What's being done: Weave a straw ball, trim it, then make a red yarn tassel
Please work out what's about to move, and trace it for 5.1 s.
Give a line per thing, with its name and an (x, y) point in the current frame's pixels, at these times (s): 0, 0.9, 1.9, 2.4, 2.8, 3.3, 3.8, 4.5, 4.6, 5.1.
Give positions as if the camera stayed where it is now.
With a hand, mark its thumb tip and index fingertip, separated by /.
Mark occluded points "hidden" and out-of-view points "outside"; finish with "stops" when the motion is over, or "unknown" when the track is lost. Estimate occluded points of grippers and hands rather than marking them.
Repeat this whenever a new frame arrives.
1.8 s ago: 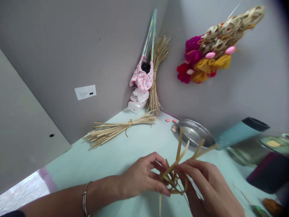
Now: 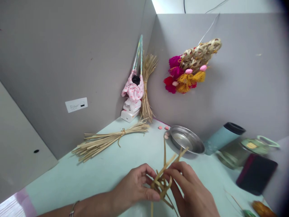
woven straw ball with loose strands: (161, 185) (163, 187) (157, 170) (155, 170) (156, 173) (161, 184) (162, 183) (162, 180) (161, 179) (163, 182)
left hand: (162, 202)/(155, 179) (161, 205)/(156, 179) (155, 181)/(150, 164) (156, 188)/(149, 165) (156, 187)/(149, 167) (160, 200)/(154, 177) (161, 199)/(154, 179) (157, 189)/(156, 176) (156, 188)/(156, 176) (158, 193)/(154, 177)
right hand: (171, 176)/(164, 175) (169, 177)/(164, 177) (165, 178)/(159, 162) unknown

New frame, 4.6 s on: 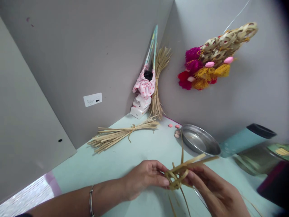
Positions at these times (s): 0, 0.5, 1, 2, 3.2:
woven straw ball with loose strands: (176, 178) (177, 180) (176, 185) (176, 184) (176, 181)
left hand: (172, 186)/(169, 174) (174, 191)/(168, 175) (174, 196)/(168, 177) (173, 192)/(168, 178) (172, 190)/(166, 176)
right hand: (187, 175)/(181, 173) (179, 176)/(175, 177) (178, 179)/(173, 181) (180, 179)/(177, 177) (192, 183)/(185, 172)

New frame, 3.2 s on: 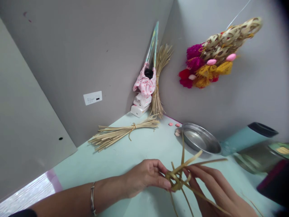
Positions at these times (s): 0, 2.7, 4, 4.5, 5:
woven straw ball with loose strands: (177, 179) (179, 180) (171, 174) (171, 173) (170, 168)
left hand: (173, 188)/(167, 173) (176, 196)/(169, 175) (170, 175)/(163, 172) (170, 176)/(162, 172) (167, 170)/(162, 165)
right hand: (192, 180)/(185, 170) (185, 174)/(182, 172) (170, 171)/(168, 171) (168, 171)/(167, 172) (176, 164)/(176, 166)

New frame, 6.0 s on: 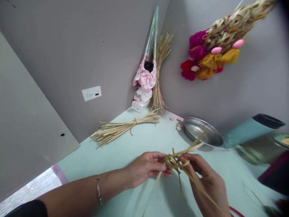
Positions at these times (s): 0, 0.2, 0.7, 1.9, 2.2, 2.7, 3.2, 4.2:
woven straw ball with loose strands: (173, 162) (171, 163) (171, 163) (172, 164) (172, 164) (173, 164) (174, 165) (175, 167)
left hand: (170, 169)/(172, 160) (171, 172)/(173, 161) (171, 173)/(174, 161) (172, 174)/(172, 161) (173, 174)/(173, 160) (173, 174)/(173, 160) (174, 176)/(174, 160) (174, 177)/(175, 161)

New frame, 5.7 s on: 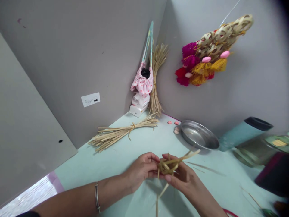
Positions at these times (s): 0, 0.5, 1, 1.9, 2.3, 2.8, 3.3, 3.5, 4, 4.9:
woven straw ball with loose strands: (167, 166) (178, 162) (176, 163) (171, 160) (160, 154) (159, 159) (165, 171) (168, 175) (169, 161) (159, 155)
left hand: (164, 167)/(161, 163) (163, 172)/(164, 169) (170, 176)/(167, 169) (171, 177)/(165, 154) (157, 151)/(157, 149) (156, 150)/(162, 155) (165, 162)/(169, 168) (168, 169)/(172, 172) (161, 171)/(171, 157) (159, 151)/(160, 145)
right hand: (165, 170)/(162, 156) (173, 163)/(172, 158) (173, 165)/(172, 162) (173, 160)/(169, 161) (172, 159)/(170, 154) (190, 162)/(185, 157) (178, 178)/(175, 183) (174, 173)/(172, 173) (178, 168)/(177, 169) (176, 174)/(180, 194)

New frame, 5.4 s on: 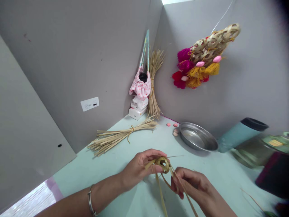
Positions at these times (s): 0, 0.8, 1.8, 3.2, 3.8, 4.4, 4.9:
woven straw ball with loose strands: (162, 165) (166, 171) (163, 168) (162, 168) (163, 167) (164, 171) (165, 173)
left hand: (166, 169)/(168, 157) (168, 175)/(171, 163) (167, 172)/(168, 160) (168, 175)/(166, 161) (168, 175)/(165, 160) (169, 179)/(167, 163) (171, 182)/(168, 165)
right hand: (172, 176)/(180, 195) (176, 181)/(183, 197) (171, 172)/(179, 191) (171, 179)/(177, 183) (171, 179)/(176, 182) (173, 180)/(179, 184) (173, 178)/(177, 178)

